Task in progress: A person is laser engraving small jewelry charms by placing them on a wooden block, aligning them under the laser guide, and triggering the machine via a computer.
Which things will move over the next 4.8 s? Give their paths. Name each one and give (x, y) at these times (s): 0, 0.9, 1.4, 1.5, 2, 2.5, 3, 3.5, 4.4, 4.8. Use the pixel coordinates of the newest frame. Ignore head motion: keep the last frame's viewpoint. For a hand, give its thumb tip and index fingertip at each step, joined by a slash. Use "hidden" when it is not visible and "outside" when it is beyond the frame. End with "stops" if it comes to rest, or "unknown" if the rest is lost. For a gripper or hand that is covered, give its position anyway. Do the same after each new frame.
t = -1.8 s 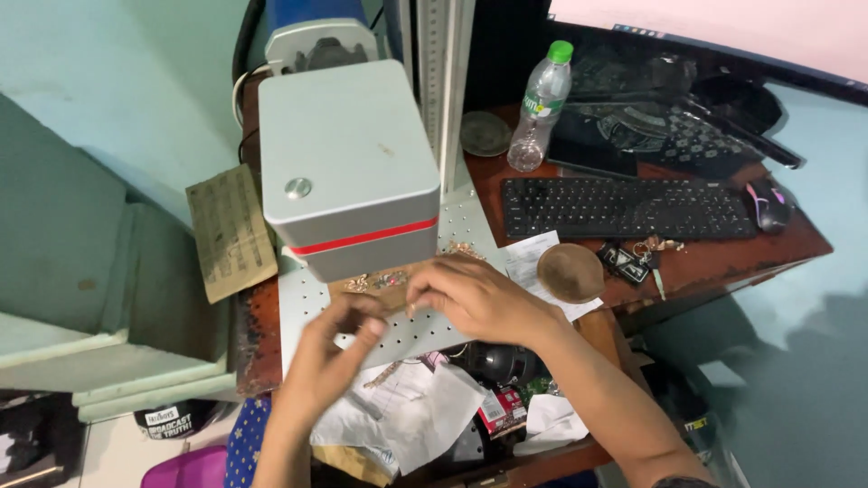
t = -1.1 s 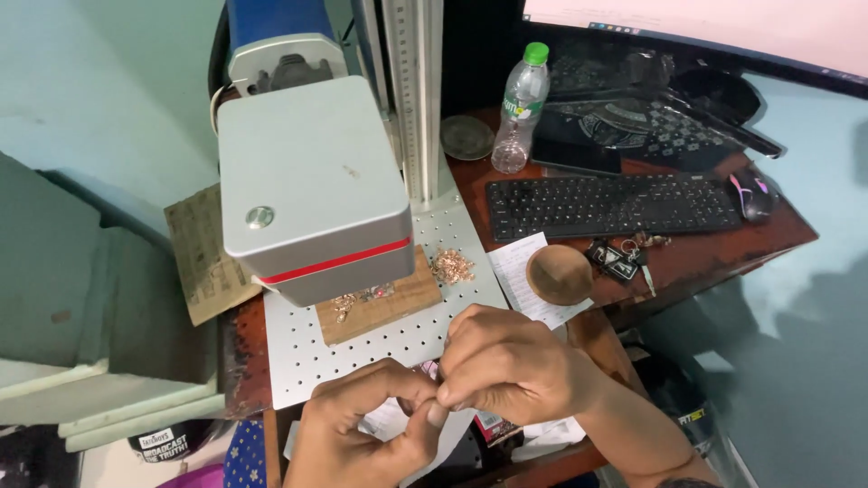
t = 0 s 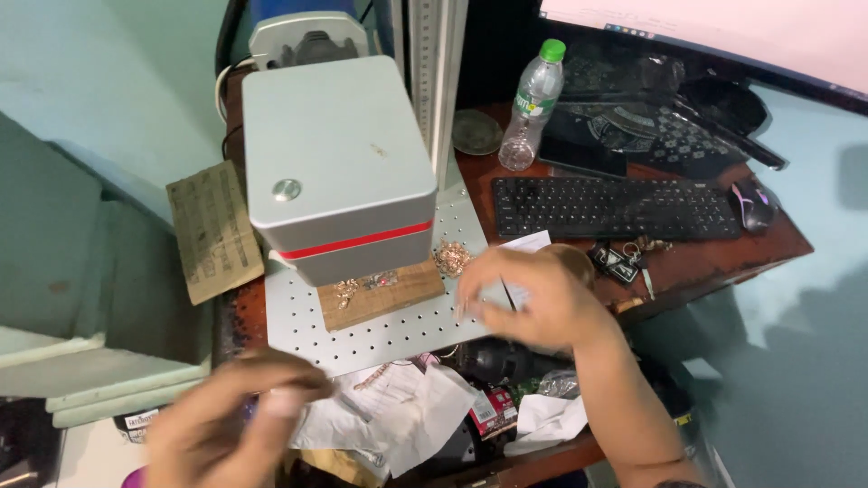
small rose-gold charm: hidden hidden hidden hidden (387, 307) (385, 310) (387, 301) (388, 285) (390, 276) (387, 277)
left hand: (302, 395)/(326, 383) (115, 459)/(185, 427) (125, 458)/(204, 427) (172, 433)/(234, 413) (380, 304)/(383, 311) (392, 315)/(391, 314) (369, 310)/(371, 315) (295, 284)/(311, 292) (283, 283)/(306, 294) (282, 284)/(305, 294)
right hand: (472, 311)/(465, 305) (370, 317)/(360, 301) (353, 317)/(352, 323) (353, 316)/(349, 314) (398, 308)/(388, 307) (396, 308)/(384, 303) (396, 298)/(386, 297) (392, 283)/(401, 273) (443, 287)/(441, 265) (449, 296)/(445, 267)

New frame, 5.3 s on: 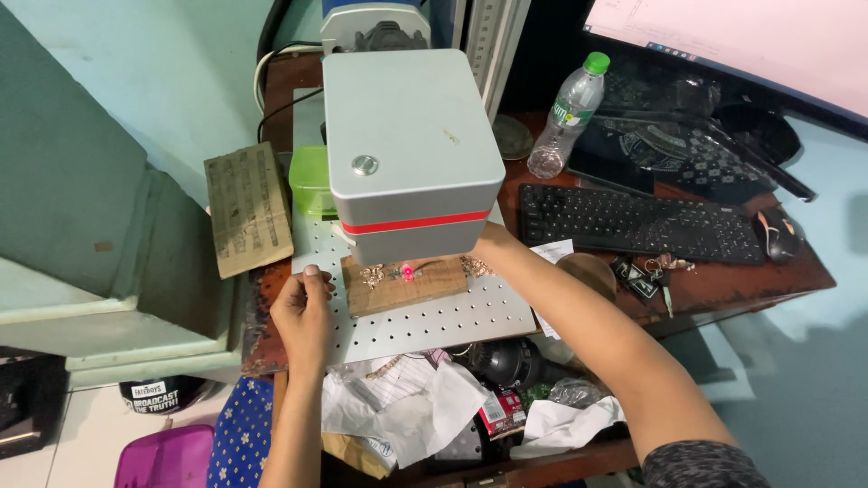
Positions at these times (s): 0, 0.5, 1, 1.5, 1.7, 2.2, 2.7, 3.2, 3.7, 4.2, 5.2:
left hand: (309, 268)/(330, 281) (380, 305)/(332, 258) (385, 330)/(345, 269) (383, 327)/(348, 275) (380, 328)/(347, 280) (379, 327)/(350, 281) (384, 323)/(357, 272) (386, 323)/(356, 271) (385, 322)/(357, 271) (385, 322)/(357, 271) (384, 323)/(345, 262)
right hand: (429, 281)/(427, 237) (434, 293)/(433, 237) (450, 303)/(453, 260) (450, 306)/(455, 270) (450, 307)/(455, 273) (451, 309)/(459, 282) (455, 309)/(457, 272) (458, 309)/(460, 273) (458, 309)/(461, 274) (457, 310)/(461, 275) (603, 199)/(588, 185)

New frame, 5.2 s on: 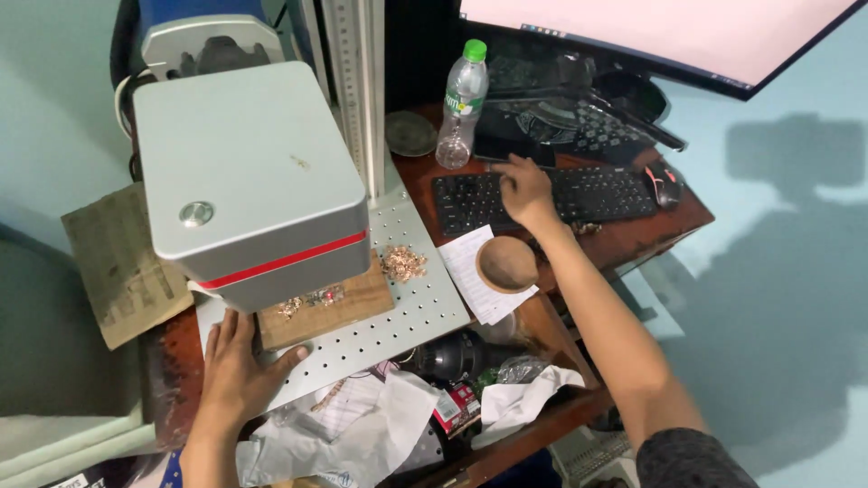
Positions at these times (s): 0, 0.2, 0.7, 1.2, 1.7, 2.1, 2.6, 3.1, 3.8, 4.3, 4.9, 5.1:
small rose-gold charm: (328, 296) (328, 296) (328, 296) (328, 296) (324, 295) (389, 269) hidden hidden hidden hidden hidden hidden
small rose-gold charm: hidden hidden hidden hidden hidden hidden hidden (328, 286) (323, 309) (326, 307) (326, 294) (327, 295)
left hand: (308, 348)/(253, 293) (308, 347)/(246, 289) (308, 346)/(246, 292) (307, 348)/(245, 293) (307, 353)/(238, 297) (265, 325)/(248, 294) (284, 334)/(262, 300) (329, 298)/(332, 291) (329, 314)/(333, 317) (296, 308)/(306, 313) (247, 294)/(264, 299) (238, 297)/(252, 300)
right hand: (506, 177)/(490, 166) (491, 186)/(470, 178) (468, 190)/(459, 175) (342, 284)/(345, 276) (340, 295)/(338, 286) (389, 272)/(384, 262) (291, 295)/(294, 271) (339, 281)/(353, 289) (337, 311)/(324, 302) (339, 307)/(332, 305) (320, 287)/(323, 274) (324, 285)/(329, 269)

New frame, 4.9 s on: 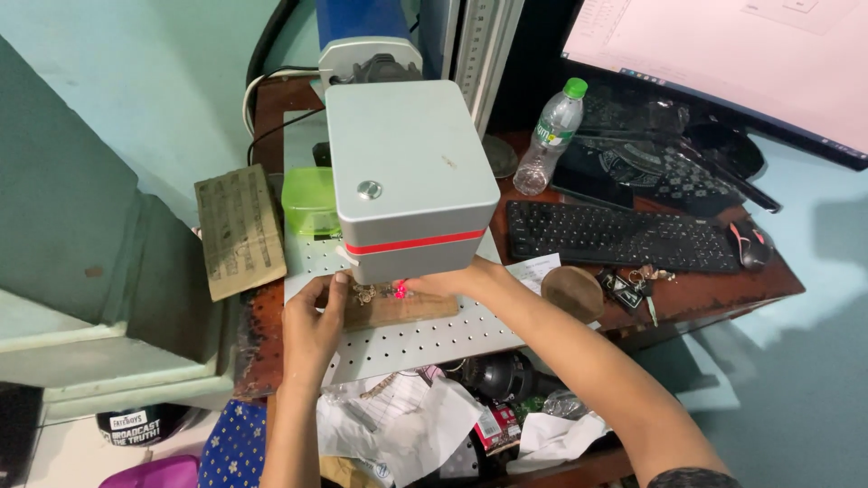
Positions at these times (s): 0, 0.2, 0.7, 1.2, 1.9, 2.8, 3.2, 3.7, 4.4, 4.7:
left hand: (339, 275)/(349, 283) (329, 276)/(338, 282) (329, 284)/(331, 288) (335, 285)/(335, 287) (337, 284)/(337, 288) (332, 283)/(332, 287) (333, 287)/(336, 278) (357, 296)/(340, 273) (390, 345)/(334, 275) (389, 336)/(336, 273)
right hand: (398, 282)/(400, 271) (402, 281)/(405, 268) (397, 300)/(406, 281) (402, 300)/(402, 298) (402, 298)/(400, 295) (414, 282)/(407, 266) (400, 288)/(405, 259) (396, 292)/(403, 292) (439, 329)/(447, 264) (440, 324)/(442, 268)

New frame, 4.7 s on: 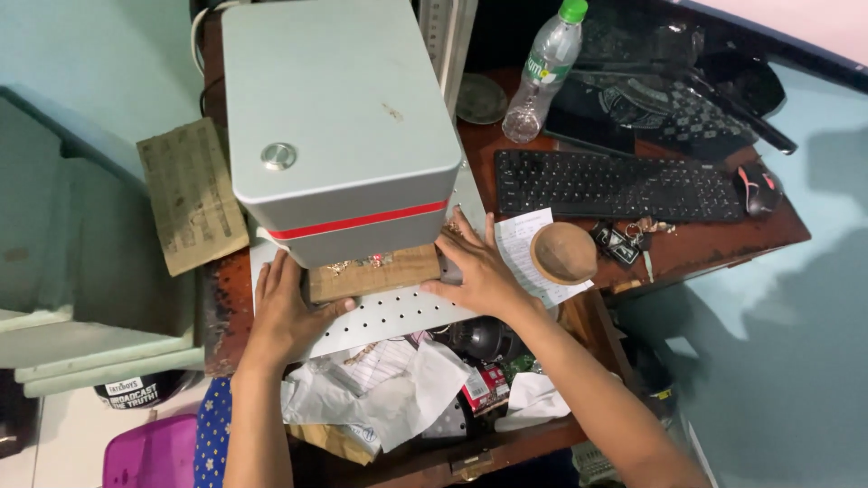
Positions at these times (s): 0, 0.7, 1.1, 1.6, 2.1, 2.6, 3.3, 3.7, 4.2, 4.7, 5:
right hand: (422, 289)/(422, 228) (424, 289)/(424, 226) (426, 289)/(427, 227) (429, 288)/(430, 227) (433, 293)/(435, 230) (433, 290)/(434, 229) (542, 172)/(537, 151) (541, 168)/(537, 158) (514, 172)/(515, 155) (385, 252)/(380, 236) (389, 253)/(378, 245)

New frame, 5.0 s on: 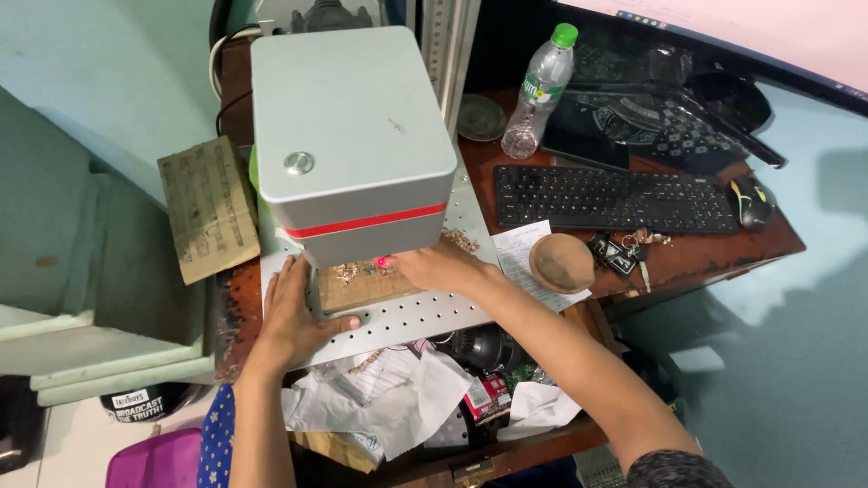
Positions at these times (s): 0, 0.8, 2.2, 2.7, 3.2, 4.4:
small rose-gold charm: (382, 263) (383, 301) (403, 368) (457, 331) (451, 241) hidden
left hand: (370, 329)/(310, 249) (392, 309)/(391, 309) (410, 381)/(408, 370) (374, 406)/(380, 355) (122, 389)/(89, 418) (322, 385)/(329, 380)
right hand: (392, 263)/(382, 256) (390, 297)/(389, 299) (411, 366)/(398, 361) (460, 325)/(447, 318) (455, 243)/(458, 239) (371, 262)/(361, 253)

